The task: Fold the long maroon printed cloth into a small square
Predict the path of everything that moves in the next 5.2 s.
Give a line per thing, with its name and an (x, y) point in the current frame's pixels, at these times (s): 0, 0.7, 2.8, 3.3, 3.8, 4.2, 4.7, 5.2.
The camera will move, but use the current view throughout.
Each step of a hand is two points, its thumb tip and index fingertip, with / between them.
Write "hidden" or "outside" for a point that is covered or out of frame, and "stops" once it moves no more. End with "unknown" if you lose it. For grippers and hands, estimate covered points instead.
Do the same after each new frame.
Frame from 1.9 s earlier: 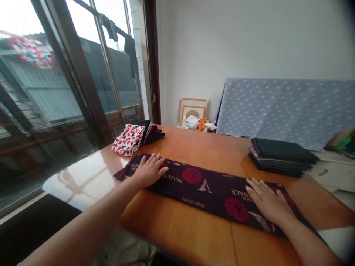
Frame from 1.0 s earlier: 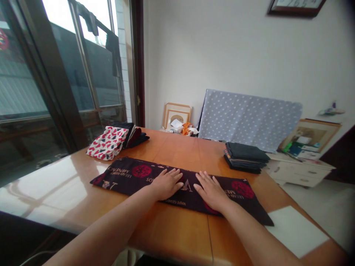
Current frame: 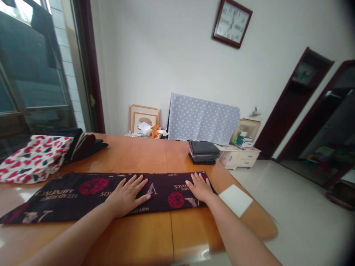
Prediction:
maroon printed cloth: (130, 194) (120, 199) (113, 209) (113, 206) (53, 236) (37, 235) (10, 245) (34, 234)
left hand: (148, 197)/(148, 181) (149, 197)/(148, 181) (117, 199)/(114, 184) stops
right hand: (188, 181)/(193, 175) (207, 182)/(211, 189) unknown

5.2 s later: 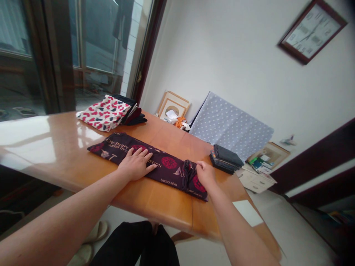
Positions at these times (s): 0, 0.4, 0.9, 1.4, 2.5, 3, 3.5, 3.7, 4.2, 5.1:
maroon printed cloth: (156, 164) (156, 163) (157, 162) (156, 163) (152, 162) (148, 161) (148, 159) (149, 159) (150, 161) (176, 182)
right hand: (198, 165)/(195, 163) (188, 170)/(190, 165) (180, 167)/(185, 162) (194, 160)/(192, 159) (187, 160)/(189, 161) (169, 150)/(171, 159) (158, 160)/(163, 153) (156, 160)/(162, 153) (176, 167)/(177, 173) (206, 194)/(207, 201)

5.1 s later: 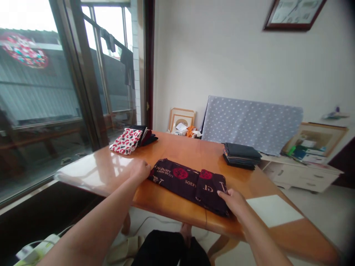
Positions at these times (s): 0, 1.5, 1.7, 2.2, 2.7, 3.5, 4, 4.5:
maroon printed cloth: (189, 185) (196, 186) (201, 187) (200, 186) (199, 185) (199, 187) (213, 192) (212, 191)

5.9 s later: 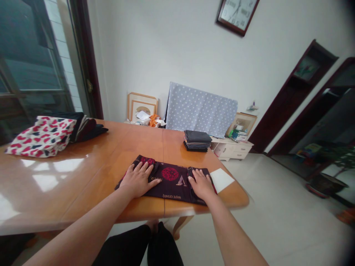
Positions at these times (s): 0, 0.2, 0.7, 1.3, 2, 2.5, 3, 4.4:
maroon printed cloth: (170, 181) (171, 182) (169, 182) (158, 180) (158, 179) (158, 181) (159, 179) (178, 176)
left hand: (160, 180)/(154, 166) (160, 180)/(154, 166) (160, 180)/(154, 166) (160, 181)/(154, 167) (159, 178)/(154, 165) (132, 170)/(126, 173) unknown
right hand: (192, 177)/(194, 171) (209, 175)/(213, 177) (204, 177)/(207, 181) (165, 175)/(170, 178) (165, 180)/(169, 171) (189, 179)/(189, 182) (184, 182)/(186, 188) (195, 180)/(190, 188)

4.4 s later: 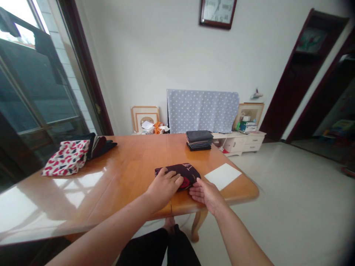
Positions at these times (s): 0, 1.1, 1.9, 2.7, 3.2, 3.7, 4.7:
maroon printed cloth: (180, 176) (172, 182) (172, 181) (173, 183) (175, 180) (171, 198) outside
left hand: (175, 187)/(182, 182) (145, 190)/(148, 189) (173, 186)/(167, 175) (168, 187)/(168, 173) (172, 196)/(182, 180) (167, 198)/(175, 187) outside
right hand: (197, 178)/(193, 185) (193, 183)/(196, 189) (175, 179)/(177, 170) (201, 173)/(200, 172) (195, 194)/(193, 196) (193, 201)/(200, 175) (174, 265)/(170, 238)

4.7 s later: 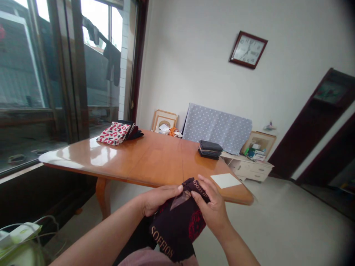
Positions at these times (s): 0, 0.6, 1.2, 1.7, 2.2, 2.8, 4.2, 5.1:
maroon printed cloth: (179, 220) (174, 222) (191, 211) (195, 206) (195, 199) (191, 218) (196, 220) (201, 213)
left hand: (184, 192)/(190, 197) (186, 204)/(192, 197) (177, 191)/(183, 197) (178, 197)/(175, 193) (175, 188)/(179, 178) (182, 201)/(184, 190) (179, 212)/(185, 197) (178, 203)/(175, 198)
right hand: (196, 193)/(195, 182) (193, 194)/(191, 182) (205, 192)/(200, 188) (215, 192)/(210, 186) (217, 186)/(213, 179) (204, 223)/(198, 190) (206, 209)/(197, 194) (212, 206)/(204, 190)

